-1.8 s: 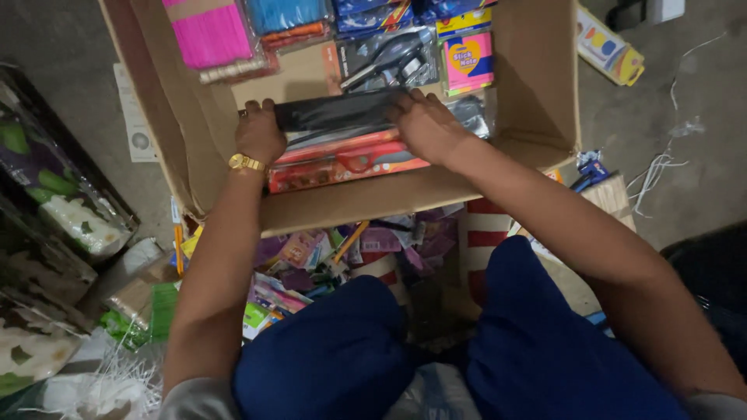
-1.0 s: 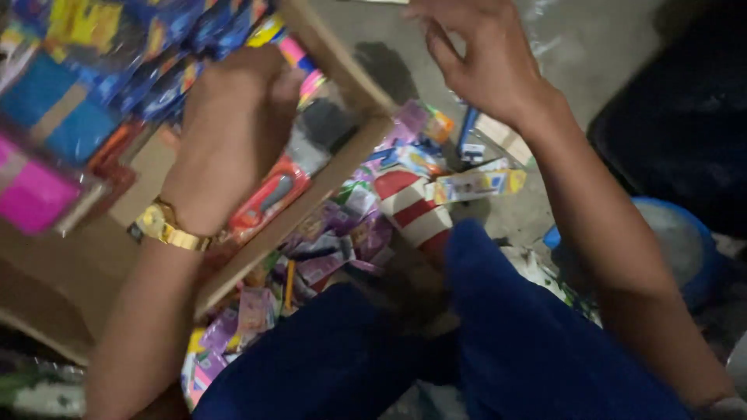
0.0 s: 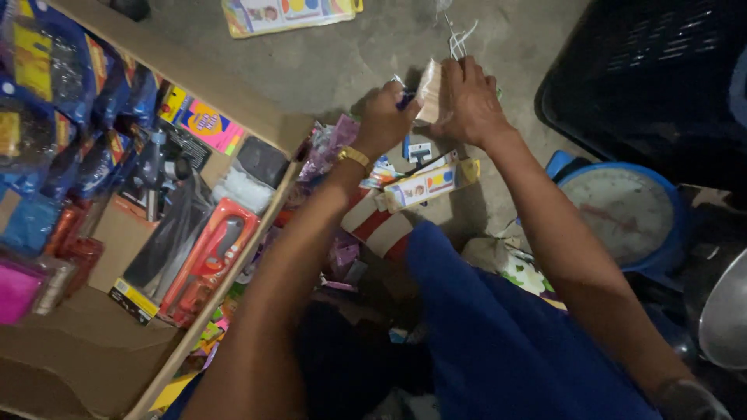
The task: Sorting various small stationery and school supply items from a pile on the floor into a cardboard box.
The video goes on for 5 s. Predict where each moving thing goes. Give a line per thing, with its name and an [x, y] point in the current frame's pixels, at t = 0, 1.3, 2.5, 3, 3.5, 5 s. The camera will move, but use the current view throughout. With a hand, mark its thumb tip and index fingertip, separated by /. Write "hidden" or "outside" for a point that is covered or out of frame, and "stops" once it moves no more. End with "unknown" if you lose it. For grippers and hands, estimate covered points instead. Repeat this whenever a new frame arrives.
pack of plain wooden craft sticks: [432, 91] [126, 140] outside outside outside outside
left hand: [419, 104]/[404, 89] [91, 301]/[104, 242] outside outside outside outside
right hand: [433, 131]/[447, 60] [200, 118]/[205, 84] outside outside outside outside

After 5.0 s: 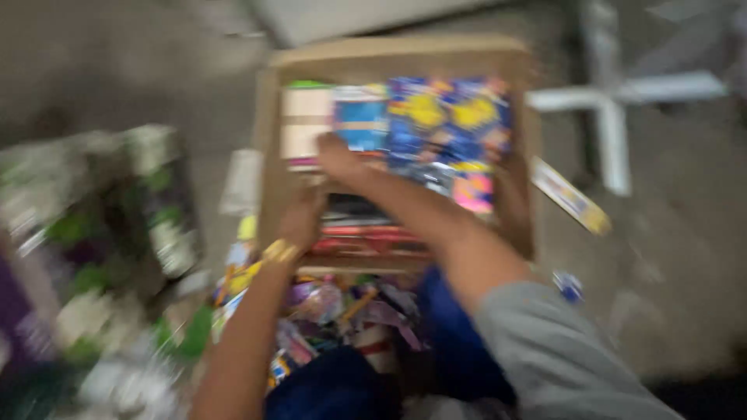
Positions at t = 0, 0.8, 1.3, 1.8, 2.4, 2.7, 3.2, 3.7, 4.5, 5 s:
watercolor paint set in yellow box: [568, 196] [568, 196] [568, 196] [582, 191] [591, 231] [658, 226] [651, 174] [426, 111] [373, 96] [364, 106]
left hand: [312, 213]/[321, 189] [486, 226]/[495, 203] [577, 282]/[574, 275] [560, 255]/[551, 237] [582, 250]/[591, 225] [600, 242]/[604, 230] [616, 216]/[612, 192] [404, 114]/[403, 97] [355, 126]/[358, 130] [352, 140]/[352, 143]
right hand: [324, 155]/[320, 142] [563, 223]/[557, 208] [557, 295]/[563, 291] [583, 216]/[596, 203] [607, 255]/[609, 240] [646, 237]/[660, 221] [608, 225]/[606, 211] [483, 70]/[497, 78] [382, 87]/[380, 84] [370, 96]/[370, 93]

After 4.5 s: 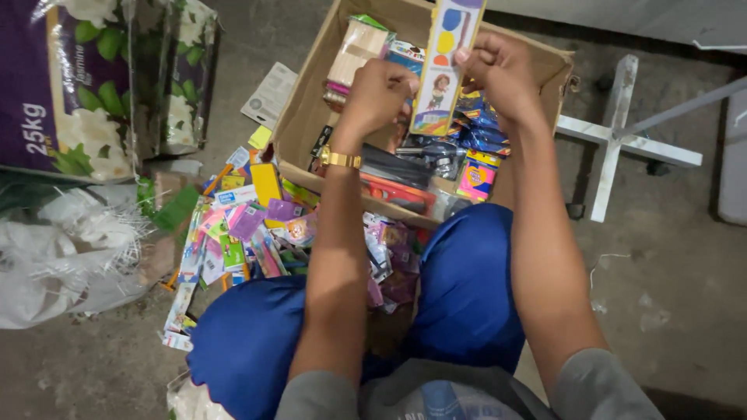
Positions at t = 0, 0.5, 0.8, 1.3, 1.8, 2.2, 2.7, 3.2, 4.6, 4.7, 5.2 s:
watercolor paint set in yellow box: [446, 58] [431, 66] [425, 66] [413, 51] [362, 50] [354, 62] [374, 106] [386, 141] [377, 129] stops
watercolor paint set in yellow box: [506, 349] [506, 349] [506, 349] [506, 349] [506, 349] [506, 349] [506, 349] [506, 349] [506, 349] [506, 349] [525, 328]
left hand: [415, 82]/[415, 87] [407, 94]/[404, 97] [408, 92]/[405, 95] [392, 58]/[391, 57] [356, 92]/[356, 89] [343, 97]/[346, 94] [372, 109]/[376, 108] [388, 144]/[385, 145] [583, 228]/[585, 219] [575, 258]/[574, 253] [515, 283]/[513, 282]
right hand: [459, 53]/[456, 50] [442, 58]/[441, 56] [435, 52]/[433, 46] [421, 70]/[422, 60] [383, 107]/[391, 82] [387, 121]/[390, 104] [423, 116]/[418, 112] [425, 124]/[422, 120] [604, 240]/[596, 233] [577, 273]/[569, 272] [507, 323]/[519, 307]

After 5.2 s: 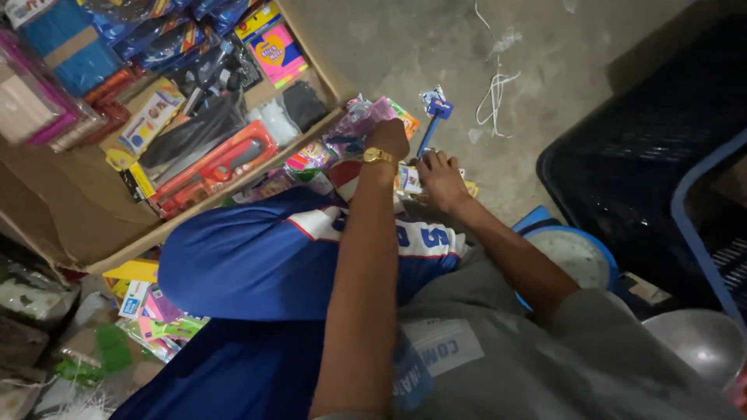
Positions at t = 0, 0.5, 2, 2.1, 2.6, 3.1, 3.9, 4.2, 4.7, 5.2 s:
watercolor paint set in yellow box: [432, 183] [418, 146] [129, 161] [103, 174] outside outside outside outside outside outside
left hand: [399, 138]/[399, 136] [409, 127]/[409, 126] [245, 137]/[214, 90] [191, 141]/[140, 93] outside outside outside outside outside [9, 183]/outside
right hand: [422, 185]/[418, 162] [411, 167]/[419, 129] [245, 136]/[236, 88] [219, 148]/[190, 107] [39, 203]/outside [16, 197]/outside [61, 196]/outside [60, 204]/[8, 150] [57, 177]/[19, 139] [50, 170]/[14, 149]

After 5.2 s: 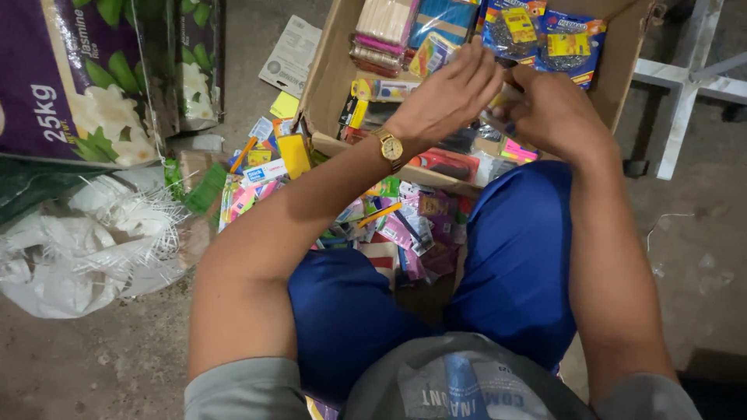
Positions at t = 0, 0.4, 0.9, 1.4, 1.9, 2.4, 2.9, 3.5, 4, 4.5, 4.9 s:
watercolor paint set in yellow box: [481, 89] [481, 90] [463, 74] [398, 72] [397, 85] [395, 84] [393, 87] [390, 98] [388, 95] [390, 95] [390, 86]
left hand: [479, 92]/[494, 56] [473, 92]/[491, 56] [454, 72]/[468, 44] [394, 71]/[397, 53] [391, 85]/[390, 77] stops
right hand: [515, 112]/[512, 89] [501, 113]/[507, 82] [511, 95]/[503, 74] [442, 84]/[446, 68] [441, 98]/[446, 77] [434, 105]/[438, 93] [430, 104]/[434, 100] [430, 101]/[436, 97] [429, 101]/[433, 99] stops

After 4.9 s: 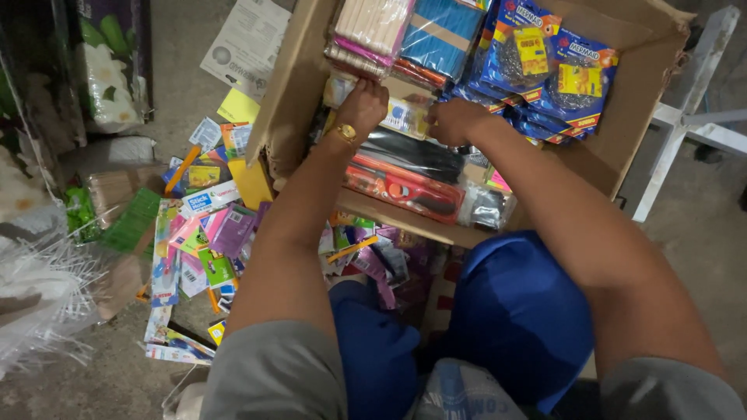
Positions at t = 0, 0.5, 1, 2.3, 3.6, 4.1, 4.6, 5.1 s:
watercolor paint set in yellow box: [382, 107] [381, 106] [379, 105] [379, 104] [392, 119] stops
slim toothbrush blister pack: hidden hidden hidden hidden [547, 361] [547, 361] [532, 328] [565, 328]
left hand: [376, 99]/[375, 89] [373, 98]/[372, 80] [403, 112]/[413, 94] [401, 118]/[412, 100] [659, 295]/[664, 289] [599, 351]/[607, 333] [518, 289]/[516, 287] [555, 293]/[557, 282]
right hand: [431, 136]/[429, 124] [428, 136]/[430, 125] [431, 138]/[431, 125] [432, 134]/[434, 132] [731, 327]/[729, 307] [597, 346]/[600, 334] [518, 333]/[531, 322] [551, 325]/[542, 324]

